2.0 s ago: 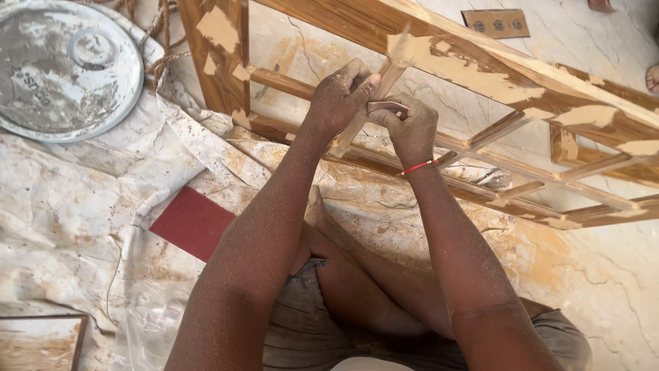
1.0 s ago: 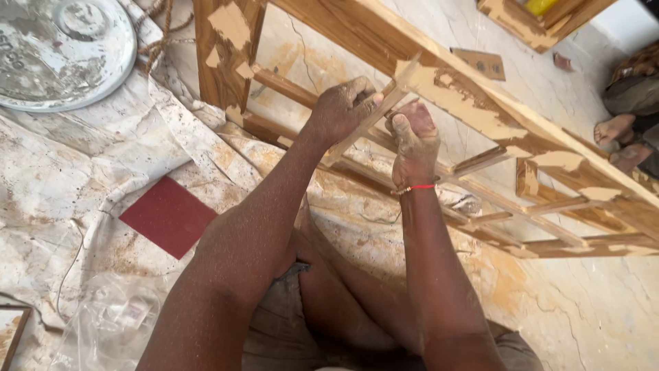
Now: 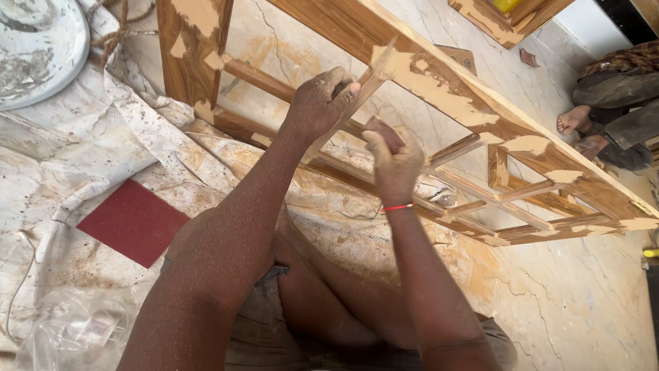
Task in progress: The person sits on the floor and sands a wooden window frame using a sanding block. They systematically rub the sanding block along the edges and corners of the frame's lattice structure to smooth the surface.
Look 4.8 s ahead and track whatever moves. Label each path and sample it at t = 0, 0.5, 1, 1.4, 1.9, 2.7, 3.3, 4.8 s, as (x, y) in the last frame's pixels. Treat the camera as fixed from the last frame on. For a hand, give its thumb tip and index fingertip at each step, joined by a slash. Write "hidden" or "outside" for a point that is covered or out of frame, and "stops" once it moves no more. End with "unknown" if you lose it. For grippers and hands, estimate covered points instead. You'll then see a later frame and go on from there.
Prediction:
wooden lattice window frame with brass hinges: (426, 167) (421, 167) (417, 162) (418, 163) (421, 161) (421, 159) (431, 164) (499, 203)
small reddish sandpaper block: (384, 134) (445, 115) (426, 207) (382, 230) (377, 209) (328, 167) (462, 148) (532, 199)
left hand: (356, 87)/(346, 87) (357, 84)/(349, 86) (352, 81)/(344, 86) (351, 84)/(343, 79) (348, 86)/(342, 82) (357, 84)/(349, 83) (354, 90)/(343, 98) (433, 147)/(426, 130)
right hand: (369, 133)/(377, 126) (430, 116)/(431, 113) (421, 203)/(419, 198) (378, 227)/(375, 222) (378, 212)/(375, 201) (334, 178)/(333, 163) (471, 159)/(463, 147) (548, 198)/(542, 190)

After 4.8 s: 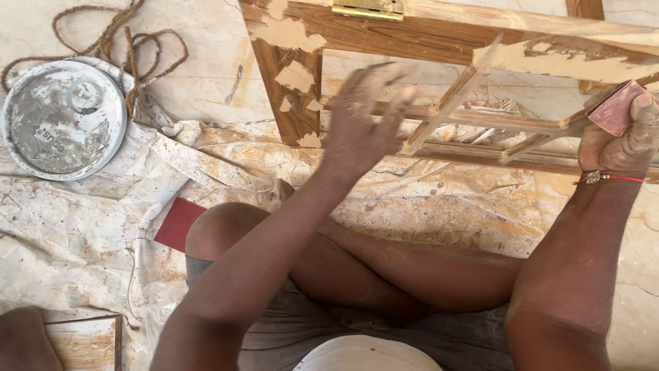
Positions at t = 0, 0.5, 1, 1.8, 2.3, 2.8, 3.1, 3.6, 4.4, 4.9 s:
wooden lattice window frame with brass hinges: (564, 127) (551, 117) (512, 118) (484, 130) (487, 133) (493, 133) (487, 138) (494, 134) (496, 130) (494, 127)
small reddish sandpaper block: (618, 108) (615, 97) (385, 159) (388, 138) (372, 134) (350, 134) (350, 137) (348, 129) (404, 138) (408, 132)
left hand: (409, 91)/(400, 73) (302, 34)/(290, 34) (309, 43)/(303, 56) (309, 40)/(306, 45) (311, 41)/(307, 50) (319, 43)/(311, 49) (314, 43)/(308, 45) (310, 44)/(309, 52) (301, 36)/(304, 37) (299, 43)/(307, 48)
right hand: (644, 100)/(636, 89) (646, 92)/(636, 84) (391, 161)/(386, 152) (374, 157)/(384, 130) (367, 148)/(361, 126) (349, 150)/(343, 131) (349, 154)/(343, 137) (353, 146)/(345, 125) (407, 146)/(404, 120) (412, 155)/(407, 128)

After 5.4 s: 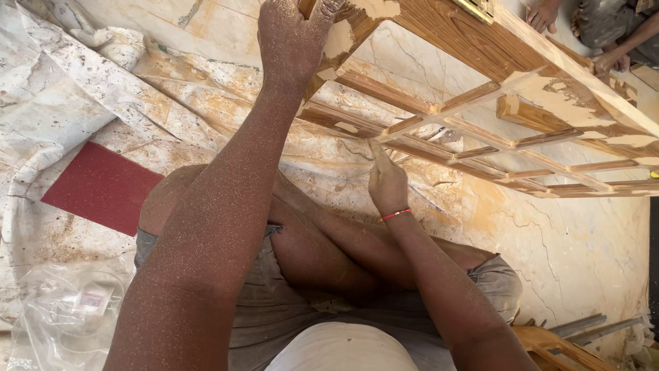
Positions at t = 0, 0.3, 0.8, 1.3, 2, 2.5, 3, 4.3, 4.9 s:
small reddish sandpaper block: (375, 148) (373, 130) (349, 120) (326, 110) (307, 109) (317, 118) (346, 144) (319, 96) (319, 93)
left hand: outside/(319, 17) outside/(314, 4) (329, 4)/(311, 0) outside outside (321, 6)/(312, 3) (319, 13)/(306, 2) outside outside
right hand: (377, 167)/(373, 141) (378, 157)/(376, 126) (357, 147)/(349, 119) (342, 138)/(327, 114) (333, 134)/(308, 115) (343, 136)/(312, 122) (352, 157)/(340, 137) (307, 107)/(318, 101) (304, 101)/(319, 102)

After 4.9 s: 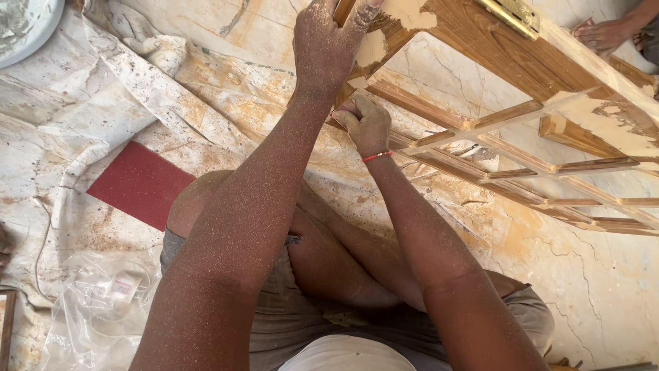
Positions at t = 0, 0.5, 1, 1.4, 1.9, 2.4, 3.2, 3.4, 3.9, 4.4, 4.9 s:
small reddish sandpaper block: (350, 106) (348, 111) (348, 111) (359, 108) (350, 107) (355, 103) (346, 112) (342, 113) (365, 135) (391, 120) (385, 117)
left hand: (372, 12)/(355, 18) (372, 27)/(358, 12) (372, 26)/(357, 5) (373, 10)/(361, 14) (377, 24)/(360, 3) (366, 8)/(352, 16) (373, 21)/(357, 8) (375, 20)/(358, 7) (377, 8)/(361, 5) (383, 4)/outside (379, 8)/(355, 7)
right hand: (335, 114)/(349, 115) (335, 119)/(346, 118) (339, 109)/(342, 111) (347, 103)/(345, 106) (355, 102)/(350, 107) (343, 107)/(343, 112) (341, 111)/(347, 112) (330, 121)/(343, 119) (365, 116)/(363, 120) (410, 112)/(396, 107) (395, 109)/(383, 104)

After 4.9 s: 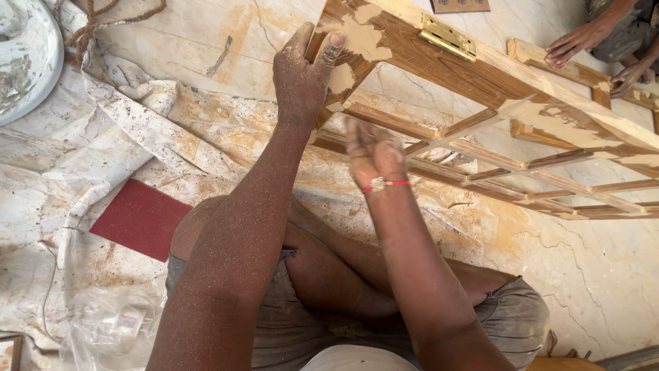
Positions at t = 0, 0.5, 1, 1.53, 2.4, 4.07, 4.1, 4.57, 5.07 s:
wooden lattice window frame with brass hinges: (520, 167) (530, 164) (543, 172) (534, 181) (539, 170) (475, 162) (477, 162) (464, 172) (460, 172)
small reddish sandpaper block: (362, 132) (346, 123) (363, 140) (367, 147) (376, 196) (399, 142) (400, 142) (375, 133) (334, 117)
left hand: (339, 39)/(321, 38) (339, 40)/(326, 41) (331, 43)/(324, 51) (331, 52)/(317, 64) (330, 44)/(316, 60) (309, 60)/(290, 47) (311, 59)/(293, 48) (325, 44)/(304, 46) (326, 44)/(302, 43)
right hand: (370, 124)/(359, 120) (361, 119)/(355, 117) (383, 136)/(375, 133) (379, 137)/(371, 134) (381, 191)/(377, 190) (393, 143)/(407, 147) (394, 143)/(407, 147) (377, 135)/(387, 141) (337, 122)/(351, 129)

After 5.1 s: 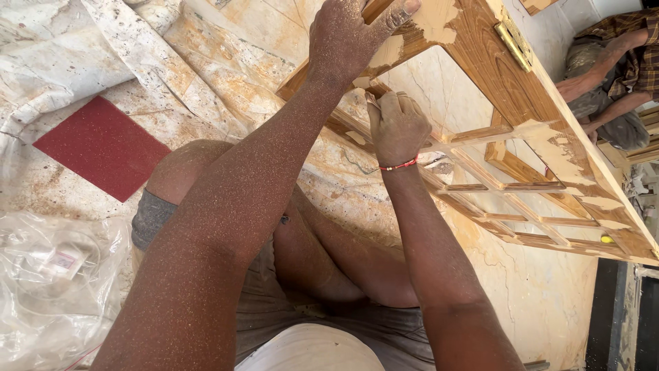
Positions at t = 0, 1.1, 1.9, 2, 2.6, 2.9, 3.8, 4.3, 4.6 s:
wooden lattice window frame with brass hinges: (499, 188) hidden (504, 182) (505, 185) (510, 179) (507, 190) (511, 185) (511, 172) (505, 180)
small reddish sandpaper block: (373, 99) (428, 153) (413, 160) (414, 161) (406, 157) (411, 168) (396, 158) (395, 151) (425, 153)
right hand: (373, 105)/(387, 117) (424, 135)/(432, 142) (421, 148)/(414, 151) (421, 148)/(417, 150) (408, 147)/(404, 153) (404, 149)/(401, 158) (394, 142)/(394, 158) (394, 143)/(394, 158) (420, 141)/(407, 154)

